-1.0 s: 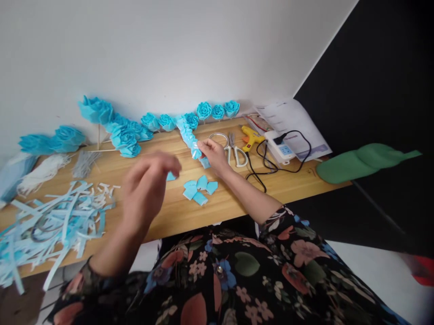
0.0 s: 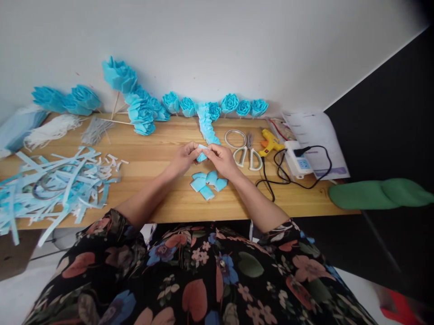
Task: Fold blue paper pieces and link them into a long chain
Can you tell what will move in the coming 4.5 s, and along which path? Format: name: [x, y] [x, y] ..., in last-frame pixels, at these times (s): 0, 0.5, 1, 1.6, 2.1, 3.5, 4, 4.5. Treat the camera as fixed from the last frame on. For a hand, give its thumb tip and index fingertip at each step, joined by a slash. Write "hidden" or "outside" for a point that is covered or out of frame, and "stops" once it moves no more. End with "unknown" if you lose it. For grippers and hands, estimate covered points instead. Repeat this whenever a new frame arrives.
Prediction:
left hand: [207, 148]/[200, 153] [203, 142]/[200, 155] [209, 152]/[201, 157] [209, 153]/[202, 156] [206, 150]/[200, 154] [210, 159]/[204, 160] stops
right hand: [202, 148]/[205, 159] [204, 146]/[208, 154] [204, 149]/[212, 157] [206, 146]/[210, 155] [210, 142]/[210, 153] [204, 149]/[208, 158] stops

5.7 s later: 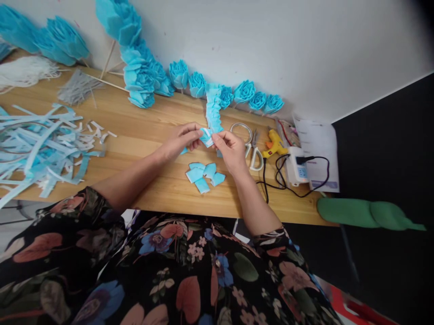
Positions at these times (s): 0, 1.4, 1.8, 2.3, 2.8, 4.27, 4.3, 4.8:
blue folded paper petal: [207, 137] [205, 142] [205, 144] [204, 141] [206, 136] [212, 129] [212, 129] [211, 133]
left hand: [207, 134]/[201, 140] [206, 131]/[199, 138] [210, 139]/[201, 141] [204, 129]/[198, 137] [214, 146]/[207, 147] [210, 135]/[202, 137] [209, 136]/[203, 138] [206, 139]/[206, 139]
right hand: [212, 134]/[211, 144] [205, 140]/[208, 145] [204, 141]/[208, 147] [210, 136]/[208, 144] [207, 137]/[211, 146] [211, 137]/[210, 143] stops

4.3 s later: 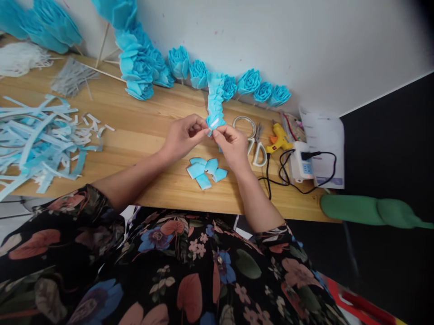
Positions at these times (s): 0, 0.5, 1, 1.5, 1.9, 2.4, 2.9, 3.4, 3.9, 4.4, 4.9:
blue folded paper petal: [214, 123] [213, 127] [213, 129] [214, 124] [213, 122] [206, 124] [209, 123] [208, 132] [209, 132] [205, 126] [201, 128]
small white tape backing strip: hidden [209, 131] [209, 133] [196, 113] [163, 117] [122, 121] stops
small white tape backing strip: [215, 122] [213, 124] [213, 126] [219, 121] [217, 119] [210, 121] [213, 120] [212, 121] [211, 121] [211, 122] [205, 123]
left hand: [211, 130]/[204, 132] [207, 133]/[208, 133] [205, 134]/[207, 136] [194, 109]/[189, 118] [133, 116]/[130, 113] [202, 130]/[196, 135] [200, 129]/[196, 132] [201, 138]/[202, 139] [200, 138]/[202, 141] [114, 105]/[113, 115] [200, 121]/[200, 127]
right hand: [213, 131]/[211, 137] [212, 134]/[210, 139] [212, 134]/[210, 140] [216, 126]/[214, 135] [214, 126]/[213, 133] [209, 131]/[206, 139] [209, 134]/[209, 140] [205, 139]/[204, 144] [206, 139]/[205, 145] [208, 135]/[207, 141] [204, 139]/[203, 143]

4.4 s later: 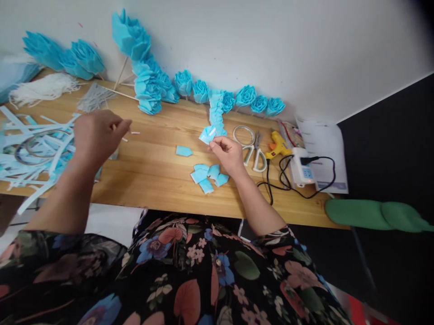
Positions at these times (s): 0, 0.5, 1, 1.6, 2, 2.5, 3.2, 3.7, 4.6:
blue folded paper petal: [207, 135] [204, 137] [209, 138] [209, 143] [208, 142] [213, 143] [212, 144] [211, 140] [210, 139]
small white tape backing strip: [212, 132] [208, 133] [208, 135] [207, 139] [209, 137] [210, 140] [209, 142] [182, 138] [126, 129]
left hand: [130, 120]/[128, 128] [203, 131]/[203, 137] [207, 139]/[201, 141] [211, 139]/[204, 140] [204, 135]/[201, 136] [209, 142]/[208, 145] [207, 143]/[206, 147] [138, 116]/[134, 125] [206, 142]/[201, 147]
right hand: [210, 143]/[209, 148] [206, 147]/[205, 151] [216, 137]/[213, 141] [208, 143]/[211, 146] [211, 143]/[211, 146] [210, 144]/[211, 147] [210, 146]/[210, 149] [213, 140]/[213, 143] [213, 142]/[206, 136]

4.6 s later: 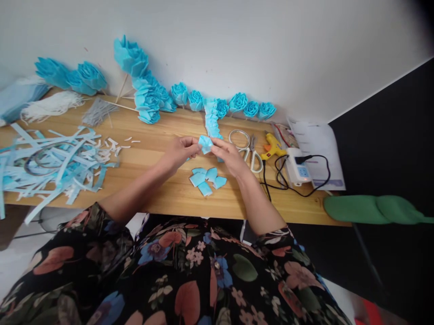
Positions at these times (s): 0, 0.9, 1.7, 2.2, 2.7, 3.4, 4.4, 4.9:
blue folded paper petal: [205, 144] [232, 143] [229, 158] [229, 167] [223, 162] stops
left hand: [202, 147]/[198, 152] [224, 145]/[219, 155] [225, 156]/[218, 162] [211, 153]/[216, 157] [211, 155]/[215, 158] [213, 156]/[215, 160] [213, 159]/[217, 162] [213, 159]/[216, 164]
right hand: [209, 147]/[202, 142] [238, 141]/[238, 145] [235, 156]/[234, 158] [237, 166]/[235, 168] [232, 161]/[229, 163] [233, 162]/[230, 164] [233, 161]/[227, 160] [229, 165]/[221, 160]

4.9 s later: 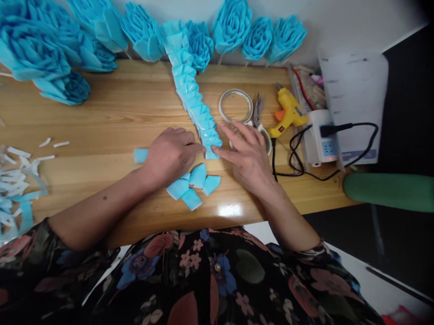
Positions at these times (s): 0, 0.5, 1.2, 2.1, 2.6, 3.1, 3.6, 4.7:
right hand: [221, 154]/[209, 148] [229, 146]/[213, 142] [226, 149]/[210, 143] [225, 150]/[208, 144] [228, 147]/[208, 143] [233, 146]/[212, 144] [228, 147]/[210, 138] [233, 146]/[211, 140]

